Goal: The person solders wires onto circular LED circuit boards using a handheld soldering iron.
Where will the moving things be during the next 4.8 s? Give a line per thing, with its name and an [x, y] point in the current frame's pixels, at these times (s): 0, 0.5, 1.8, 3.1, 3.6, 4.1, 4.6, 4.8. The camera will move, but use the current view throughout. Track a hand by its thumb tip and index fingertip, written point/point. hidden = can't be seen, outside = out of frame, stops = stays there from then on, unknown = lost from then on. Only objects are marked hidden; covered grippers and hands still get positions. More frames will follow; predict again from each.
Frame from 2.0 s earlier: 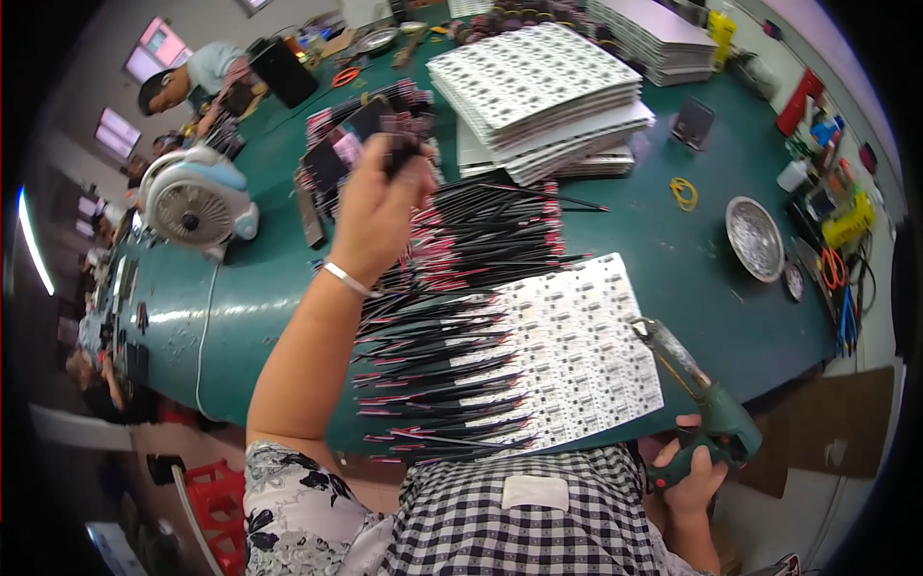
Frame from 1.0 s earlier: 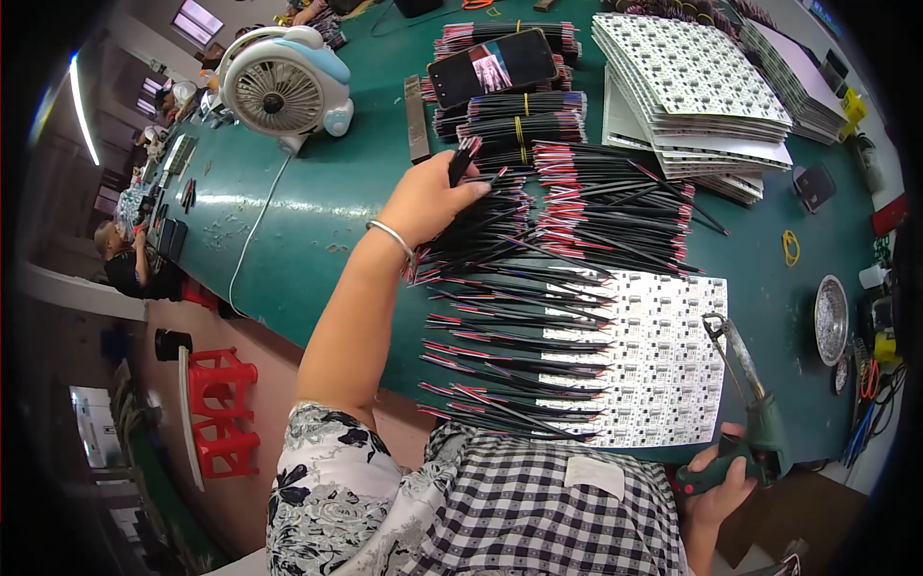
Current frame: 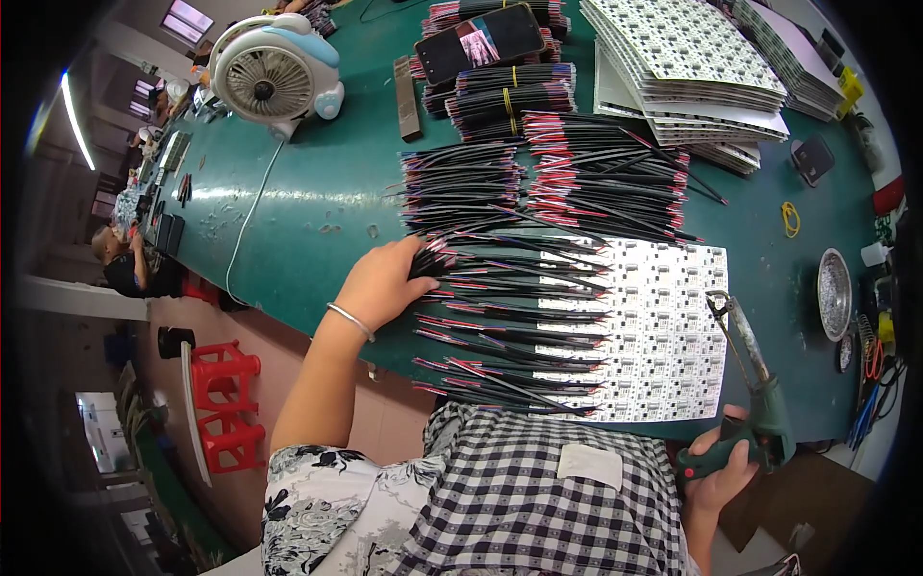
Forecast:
green soldering iron gun: [767, 399] [793, 366] [806, 386] [705, 377] [689, 383] [706, 376] [701, 375] [698, 373]
handful of black wires with red and white tips: [401, 276] [429, 252] [563, 234] [567, 251] stops
left hand: [430, 282]/[418, 254] [382, 168]/[401, 161] [587, 251]/[620, 235] [603, 275]/[620, 260] stops
right hand: [745, 442]/[734, 409] [780, 403]/[765, 362] [791, 422]/[786, 381] [683, 403]/[689, 378] [661, 421]/[676, 394] [683, 403]/[692, 376] stops

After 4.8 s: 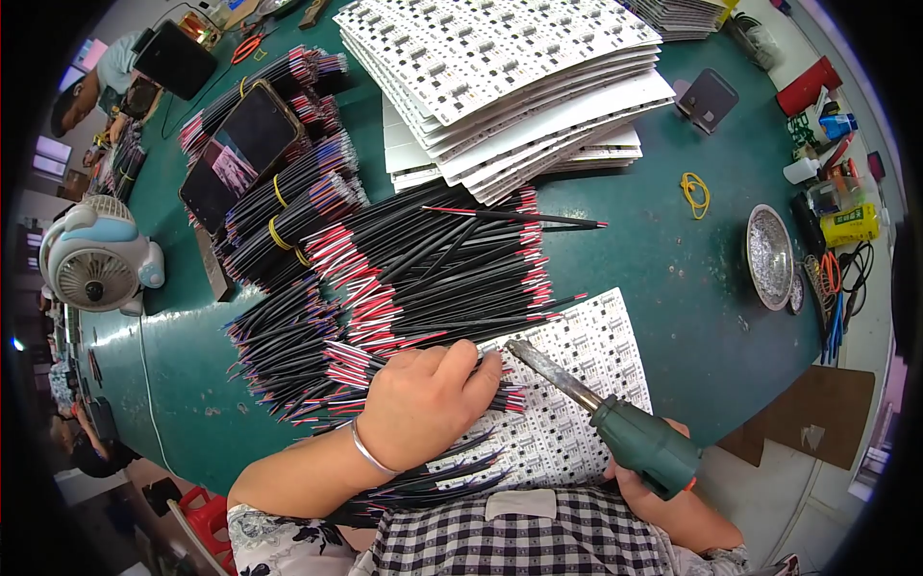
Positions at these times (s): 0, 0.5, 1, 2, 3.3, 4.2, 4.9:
green soldering iron gun: [623, 426] [627, 423] [638, 426] [638, 431] [660, 437] [625, 442] [629, 446]
handful of black wires with red and white tips: [423, 380] [426, 381] [425, 380] [426, 379] [429, 411] [435, 403] [435, 402]
left hand: [474, 383]/[495, 358] [476, 378]/[488, 358] [476, 380]/[491, 359] [473, 385]/[494, 361] [484, 420]/[502, 400] [482, 406]/[507, 382] unknown
right hand: [611, 462]/[614, 434] [607, 465]/[618, 430] [616, 475]/[624, 424] [615, 473]/[623, 432] [634, 477]/[633, 453] [618, 476]/[619, 448] [617, 479]/[621, 450]

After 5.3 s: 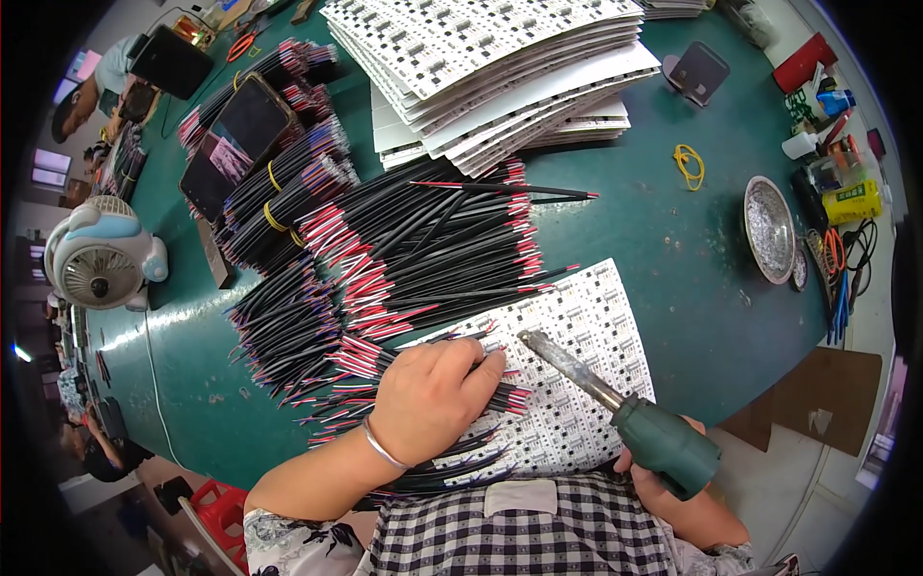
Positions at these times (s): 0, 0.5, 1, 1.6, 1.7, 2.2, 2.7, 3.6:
green soldering iron gun: [643, 425] [631, 429] [645, 430] [628, 434] [628, 434] [660, 426] [650, 442] [641, 451]
handful of black wires with red and white tips: [430, 377] [430, 378] [431, 378] [430, 375] [430, 376] [426, 399] [435, 403] [435, 400]
left hand: [479, 379]/[500, 359] [481, 380]/[501, 361] [480, 380]/[502, 360] [480, 381]/[500, 363] [479, 382]/[499, 363] [467, 411]/[501, 378] [480, 407]/[505, 381] [481, 402]/[509, 380]
right hand: [622, 459]/[625, 425] [620, 463]/[624, 430] [621, 469]/[627, 428] [623, 461]/[623, 436] [622, 464]/[621, 439] [633, 465]/[633, 435] [628, 477]/[625, 458] [621, 472]/[619, 452]

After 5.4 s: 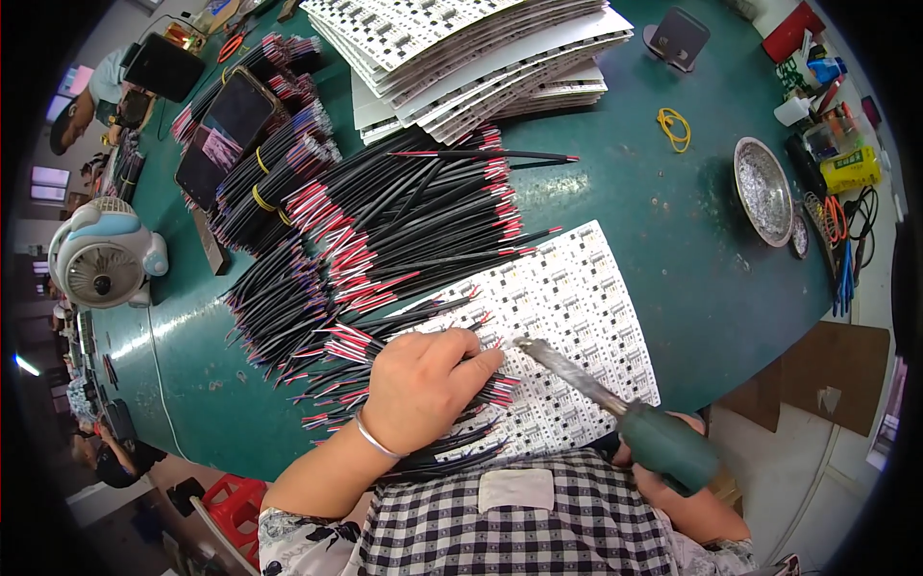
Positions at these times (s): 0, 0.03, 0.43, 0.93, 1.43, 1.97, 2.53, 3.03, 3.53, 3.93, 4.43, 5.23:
green soldering iron gun: [646, 431] [653, 432] [669, 430] [649, 441] [634, 440] [641, 442] [631, 443] [638, 447] [632, 447] [647, 439] [629, 433] [629, 427]
handful of black wires with red and white tips: [421, 367] [421, 369] [420, 373] [427, 403] [429, 401] [430, 401] [431, 402] [431, 401] [430, 401] [429, 401] [434, 405] [436, 405]
left hand: [473, 373]/[495, 360] [472, 373]/[495, 360] [471, 385]/[500, 358] [476, 401]/[500, 375] [484, 399]/[506, 373] stops
right hand: [624, 458]/[621, 428] [628, 458]/[622, 427] [641, 457]/[636, 434] [629, 468]/[619, 450] [619, 466]/[618, 446] [618, 464]/[613, 450] [621, 471]/[619, 451] [620, 472]/[616, 451] [621, 476]/[619, 454] [625, 464]/[618, 444] [621, 458]/[620, 439] [615, 462]/[615, 435]

